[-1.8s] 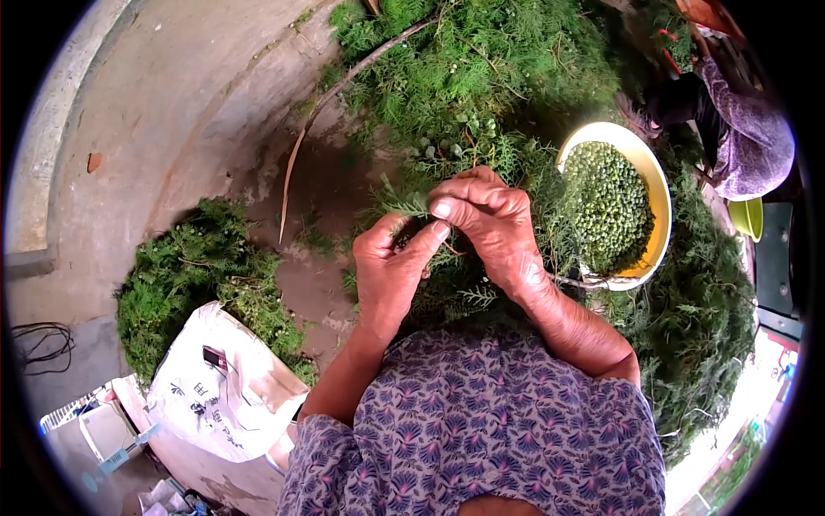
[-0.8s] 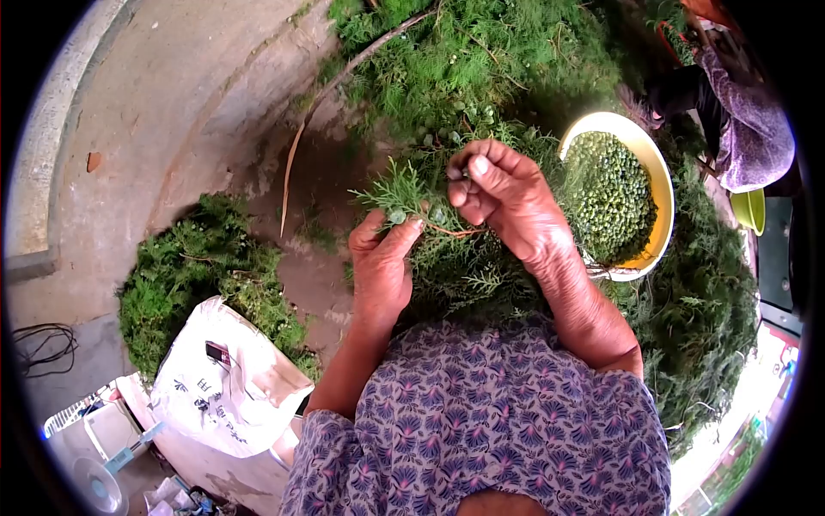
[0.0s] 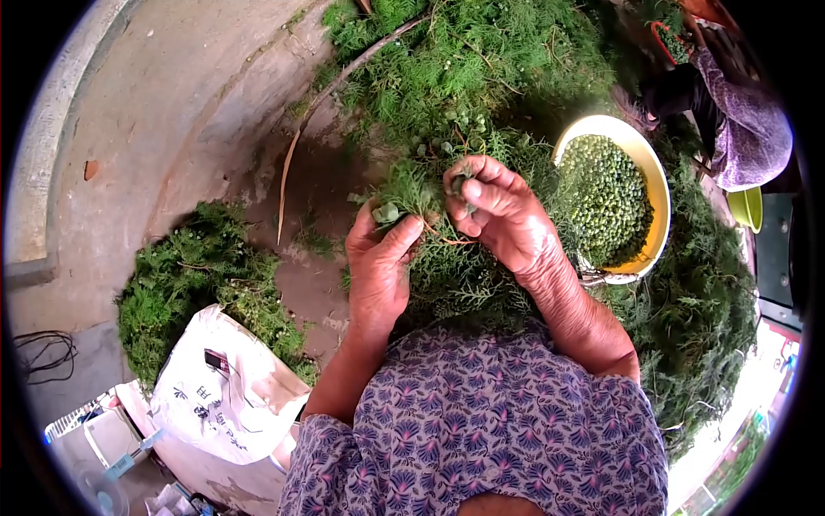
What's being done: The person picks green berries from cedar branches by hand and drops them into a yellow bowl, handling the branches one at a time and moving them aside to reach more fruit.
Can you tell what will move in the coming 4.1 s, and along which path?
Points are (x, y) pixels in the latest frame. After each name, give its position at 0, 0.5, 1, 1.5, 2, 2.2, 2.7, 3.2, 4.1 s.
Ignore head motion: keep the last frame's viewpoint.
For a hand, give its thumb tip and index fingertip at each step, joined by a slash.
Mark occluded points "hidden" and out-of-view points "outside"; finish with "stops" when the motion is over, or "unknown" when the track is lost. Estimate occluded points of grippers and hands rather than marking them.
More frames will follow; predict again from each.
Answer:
cedar branch with green berries: (458, 245) (459, 245) (459, 232) (461, 251) (463, 237) (467, 232) (472, 256) (462, 237) (465, 211)
left hand: (417, 218)/(406, 194) (420, 216)/(406, 186) (409, 213)/(403, 190) (426, 221)/(412, 184) (422, 214)/(422, 206) (442, 233)/(432, 205) (445, 206)/(429, 190) (445, 215)/(433, 191) (460, 217)/(463, 213)
right hand: (471, 180)/(458, 170) (458, 186)/(455, 175) (475, 186)/(475, 145) (438, 219)/(434, 204) (492, 172)/(478, 156) (506, 163)/(482, 148) (471, 198)/(459, 187) (494, 176)/(484, 170) (482, 193)/(473, 207)

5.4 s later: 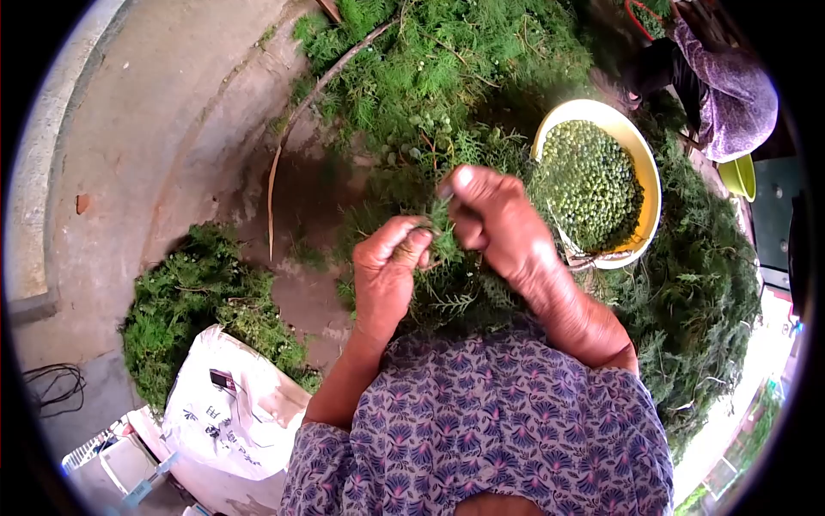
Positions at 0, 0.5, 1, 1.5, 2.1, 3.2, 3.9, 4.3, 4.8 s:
cedar branch with green berries: (445, 226) (468, 225) (468, 225) (467, 224) (467, 220) (438, 203) (440, 230) (449, 231) (424, 213)
left hand: (427, 233)/(430, 224) (397, 258)/(364, 226) (425, 247)/(422, 238) (434, 238)/(435, 228) (449, 215)/(452, 216) (458, 269)/(462, 242) (380, 304)/(373, 288) (386, 302)/(374, 288) (369, 313)/(343, 308)
right hand: (464, 173)/(450, 193) (683, 272)/(681, 264) (602, 274)/(609, 257) (517, 270)/(509, 246) (519, 271)/(507, 248) (573, 198)/(533, 214) (527, 259)/(497, 220) (450, 348)/(414, 343) (391, 290)/(401, 281)

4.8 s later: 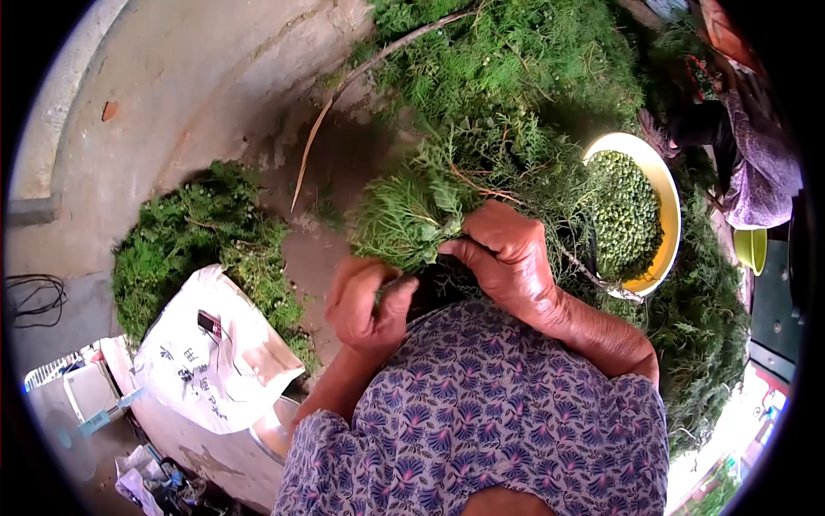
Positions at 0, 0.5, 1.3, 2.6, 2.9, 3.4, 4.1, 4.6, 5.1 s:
cedar branch with green berries: (503, 187) (513, 169) (510, 173) (505, 175) (497, 181) (517, 181) (506, 185) (507, 186) (503, 154)
left hand: (424, 274)/(400, 261) (438, 207)/(437, 194) (481, 198)/(483, 188) (451, 182)/(453, 166) (460, 186)/(463, 179) (459, 178)/(464, 178) (482, 191)/(469, 163) (474, 190)/(466, 178) (475, 190)/(475, 182)
right hand: (449, 256)/(464, 248) (480, 234)/(486, 179) (540, 162)/(536, 145) (495, 188)/(488, 191) (522, 165)/(514, 173) (603, 131)/(572, 112) (512, 196)/(502, 126) (536, 171)/(533, 151) (493, 172)/(497, 174)

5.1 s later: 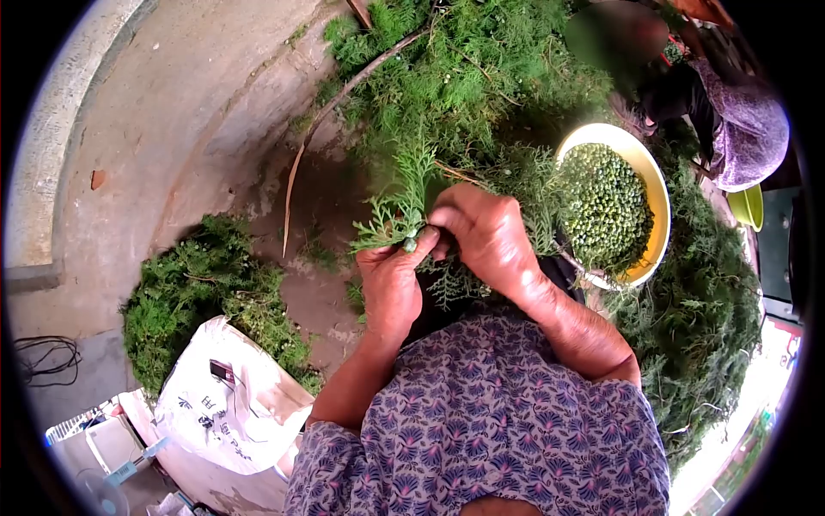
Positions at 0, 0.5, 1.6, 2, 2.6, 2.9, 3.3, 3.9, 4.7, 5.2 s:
cedar branch with green berries: (451, 187) (453, 179) (469, 209) (491, 183) (494, 185) (489, 184) (485, 187) (473, 191) (477, 221) (481, 225)
left hand: (428, 229)/(427, 221) (430, 227)/(429, 214) (444, 230)/(446, 215) (442, 231)/(449, 210) (446, 234)/(451, 207) (446, 235)/(450, 209) (436, 240)/(446, 226) (440, 214)/(447, 224) (401, 240)/(411, 234) (399, 290)/(394, 277)
right hand: (442, 209)/(447, 209) (435, 223)/(419, 205) (493, 197)/(488, 190) (461, 223)/(460, 220) (450, 240)/(446, 216) (459, 232)/(452, 215) (450, 232)/(448, 216) (483, 214)/(472, 204) (555, 186)/(532, 187) (679, 194)/(682, 189)

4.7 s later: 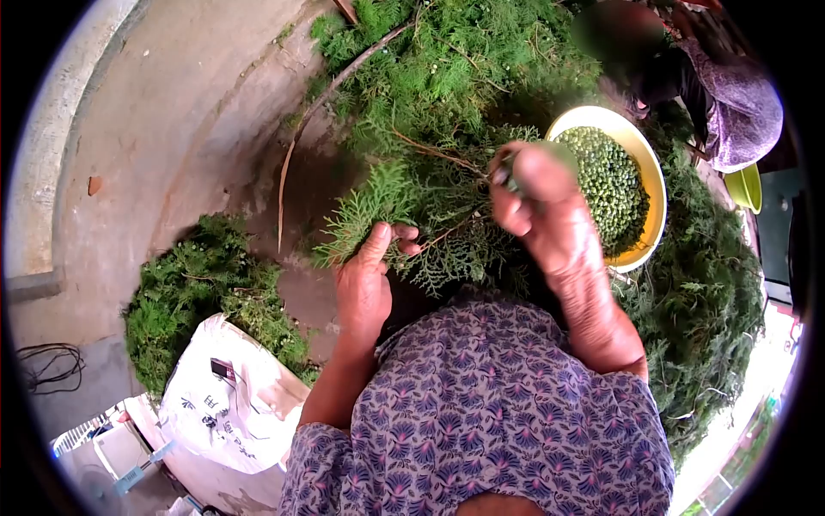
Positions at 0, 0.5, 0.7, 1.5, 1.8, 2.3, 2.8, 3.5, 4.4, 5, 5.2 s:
cedar branch with green berries: (458, 200) (466, 206) (469, 200) (471, 178) (446, 160) (309, 50) outside outside (403, 22) (395, 16) (379, 7)
left hand: (381, 222)/(392, 217) (386, 275)/(381, 262) (388, 273)/(375, 254) (442, 168)/(450, 174) (434, 137)/(429, 143) (283, 63)/(263, 65) (395, 2)/(371, 9) (423, 3)/(412, 1) (382, 16)/(373, 22) outside/(377, 10) outside/(385, 4)
right hand: (530, 157)/(508, 160) (672, 171)/(675, 167) (658, 179)/(657, 170) (549, 287)/(559, 274) (529, 286)/(541, 268) (446, 182)/(448, 137) (445, 32)/(444, 1) (428, 22)/(435, 10) unknown

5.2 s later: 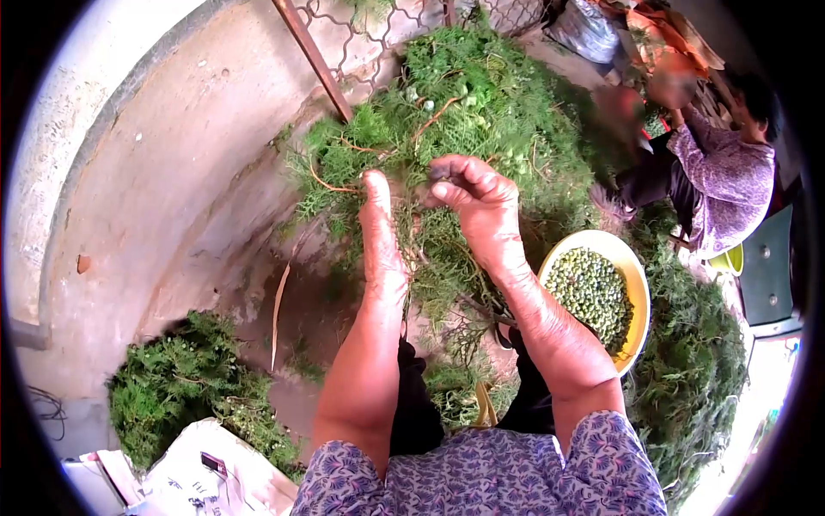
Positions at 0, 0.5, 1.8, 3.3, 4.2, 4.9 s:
cedar branch with green berries: (400, 187) (407, 203) (362, 200) (348, 224) (347, 204) (382, 196)
left hand: (368, 175)/(404, 174) (380, 192)/(381, 195) (342, 186)/(380, 186) (302, 194)/(328, 186) (331, 188)/(332, 166) (358, 171)/(354, 183)
right hand: (436, 191)/(433, 170) (503, 188)/(501, 178) (403, 220)/(403, 206) (433, 271)/(436, 266) (498, 208)/(483, 217) (522, 193)/(513, 186)

